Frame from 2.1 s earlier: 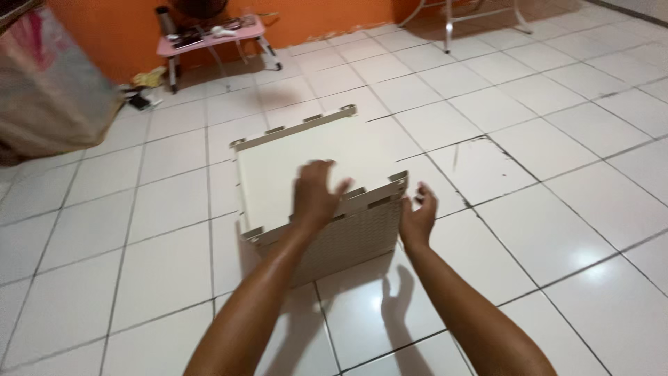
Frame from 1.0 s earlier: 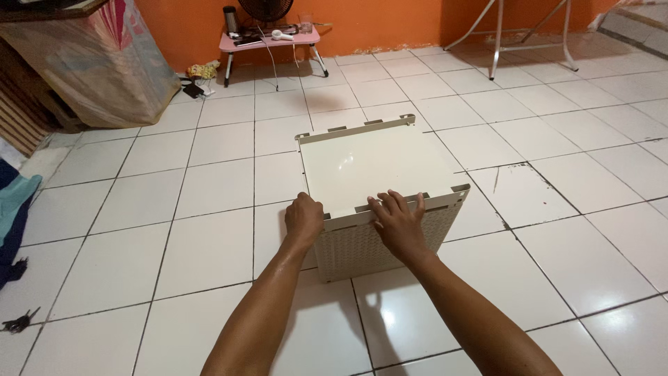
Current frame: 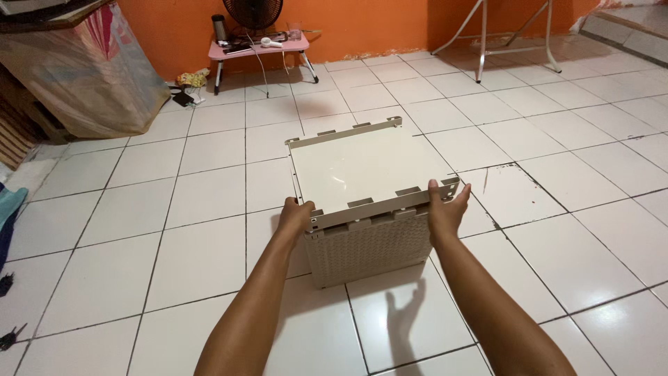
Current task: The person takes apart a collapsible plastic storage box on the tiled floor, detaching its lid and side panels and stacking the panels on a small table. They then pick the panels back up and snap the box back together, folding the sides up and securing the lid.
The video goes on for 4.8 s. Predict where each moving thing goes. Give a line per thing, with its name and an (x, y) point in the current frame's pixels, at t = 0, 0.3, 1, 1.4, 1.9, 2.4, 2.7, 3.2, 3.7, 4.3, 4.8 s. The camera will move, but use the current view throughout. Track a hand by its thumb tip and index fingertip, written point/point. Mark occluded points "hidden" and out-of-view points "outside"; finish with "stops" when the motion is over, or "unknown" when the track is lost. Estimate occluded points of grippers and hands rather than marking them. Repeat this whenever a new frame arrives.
cream plastic box lid with raised rim: (367, 169) (372, 172) (370, 172) (370, 171) (372, 173) (370, 175) (374, 170) (369, 171) (382, 172) stops
left hand: (313, 209)/(298, 206) (312, 205)/(295, 201) (307, 211)/(291, 203) (306, 211)/(291, 205) (309, 213)/(293, 206) (309, 207)/(300, 207) (308, 203)/(298, 197) (314, 198)/(306, 187) (300, 153)/(293, 132) outside outside
right hand: (429, 184)/(472, 185) (429, 190)/(468, 187) (425, 189)/(461, 182) (424, 187)/(462, 178) (428, 194)/(464, 186) (409, 194)/(439, 173) (380, 199)/(392, 179) (392, 197)/(405, 187) (327, 162)/(348, 140) outside outside

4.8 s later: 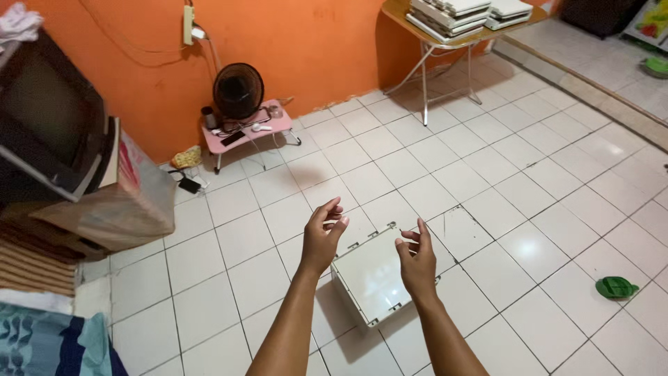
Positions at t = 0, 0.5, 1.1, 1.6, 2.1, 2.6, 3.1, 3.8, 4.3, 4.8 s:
cream plastic box lid with raised rim: (378, 275) (378, 275) (378, 275) (378, 275) (378, 275) (422, 245) stops
left hand: (348, 218)/(341, 199) (312, 173)/(316, 158) (338, 157)/(349, 147) (381, 180)/(395, 172) (388, 222)/(404, 218) (374, 232)/(388, 231) (375, 238)/(383, 237) (375, 237)/(385, 232) (376, 243)/(392, 227) (375, 243)/(393, 226)
right hand: (398, 240)/(420, 220) (371, 212)/(398, 203) (372, 207)/(398, 212) (385, 203)/(407, 209) (393, 221)/(408, 226) (377, 232)/(380, 237) (372, 233)/(376, 237) (373, 234)/(379, 233) (374, 235)/(384, 234) (375, 232)/(387, 232)

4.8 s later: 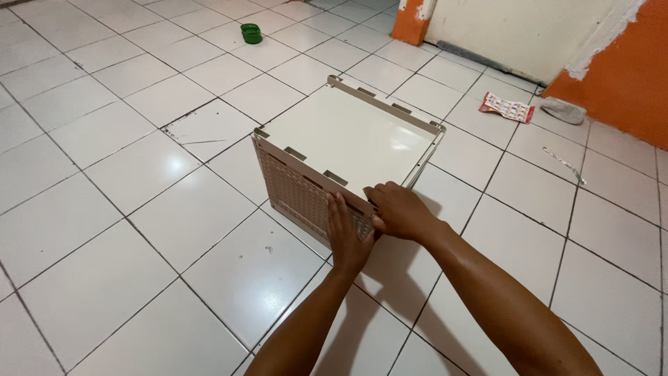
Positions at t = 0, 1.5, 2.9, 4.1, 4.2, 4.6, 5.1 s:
cream plastic box lid with raised rim: (350, 141) (366, 138) (302, 158) hidden hidden hidden hidden
left hand: (381, 226)/(336, 195) (343, 173)/(314, 170) (256, 199)/(205, 211) unknown
right hand: (376, 219)/(367, 193) (414, 182)/(416, 188) (375, 210)/(387, 174) unknown

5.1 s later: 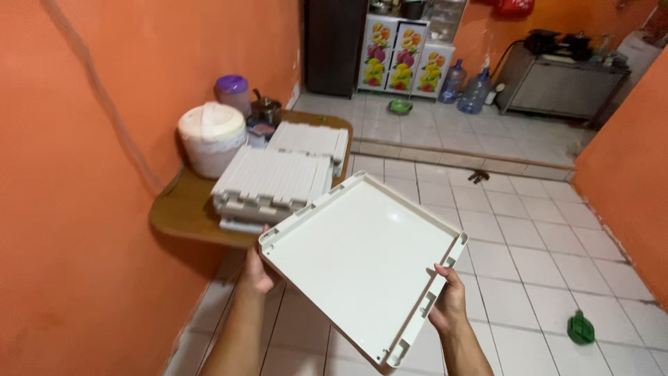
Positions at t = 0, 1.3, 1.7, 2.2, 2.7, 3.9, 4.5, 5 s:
cream plastic box lid with raised rim: (363, 263) (335, 115) (321, 119) (318, 124) (321, 124) hidden hidden hidden
left hand: (262, 225)/(291, 226) (325, 134)/(305, 131) (327, 133)/(308, 136) (322, 147)/(307, 147) (325, 146)/(308, 146) (611, 281)/(657, 305) outside outside
right hand: (438, 266)/(428, 263) (371, 117)/(375, 123) (345, 115)/(346, 120) (340, 115)/(338, 119) (341, 117)/(340, 115) (535, 247)/(527, 248) outside outside

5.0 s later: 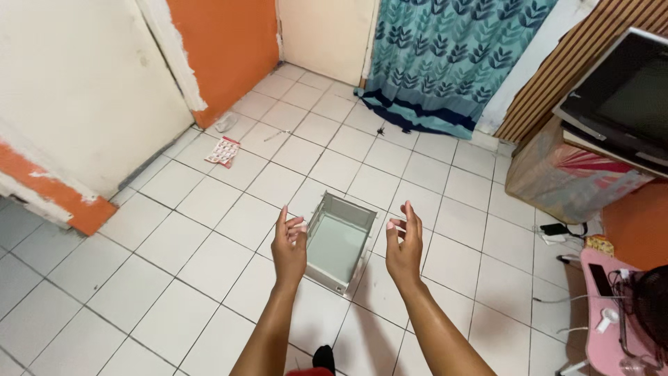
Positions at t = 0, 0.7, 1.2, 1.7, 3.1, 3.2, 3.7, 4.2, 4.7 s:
woven-pattern plastic side panel: (325, 280) (325, 280) (325, 280) (325, 280) (297, 254) stops
left hand: (301, 233)/(284, 209) (316, 184)/(298, 175) (294, 228)/(279, 229) (303, 248)/(294, 244) (288, 259)/(283, 261) (288, 259)/(283, 261) (292, 258)/(277, 260) (284, 253)/(271, 254) (278, 255)/(274, 256)
right hand: (391, 223)/(408, 200) (361, 162)/(363, 145) (308, 212)/(303, 200) (316, 247)/(310, 244) (315, 249)/(311, 243) (315, 249)/(311, 243) (313, 242)/(310, 241) (302, 252)/(295, 247) (298, 258)/(293, 258)

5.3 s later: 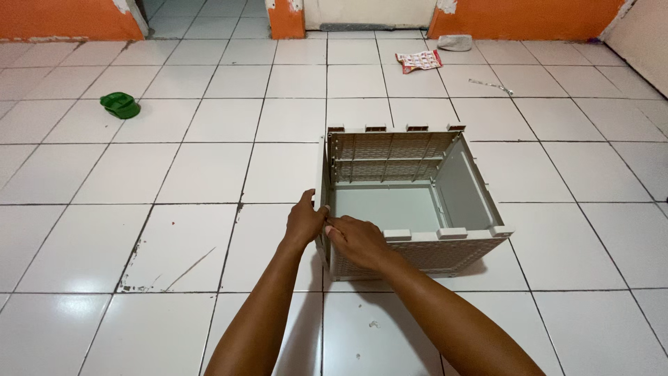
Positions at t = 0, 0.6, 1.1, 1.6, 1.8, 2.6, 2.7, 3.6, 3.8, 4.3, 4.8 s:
smooth white plastic side panel: (466, 188) (466, 188) (509, 216) (516, 212) (517, 209) (492, 192) (467, 208) (134, 301) outside hidden hidden
woven-pattern plastic side panel: (324, 194) (344, 198) (423, 218) (423, 218) (423, 218) (423, 218) (423, 218) hidden hidden hidden hidden
left hand: (327, 206)/(312, 190) (340, 202)/(330, 182) (453, 251)/(444, 231) (444, 249)/(439, 229) (444, 249)/(438, 229) (343, 183)/(376, 185) (323, 172)/(378, 176) (63, 341)/(53, 320) outside unknown
right hand: (327, 228)/(330, 229) (348, 227)/(349, 213) (523, 243)/(542, 233) (532, 240)/(538, 238) (537, 235)/(542, 231) (550, 204)/(537, 196) (537, 210)/(524, 207) (268, 239)/(266, 212) (200, 279)/(193, 253) outside unknown

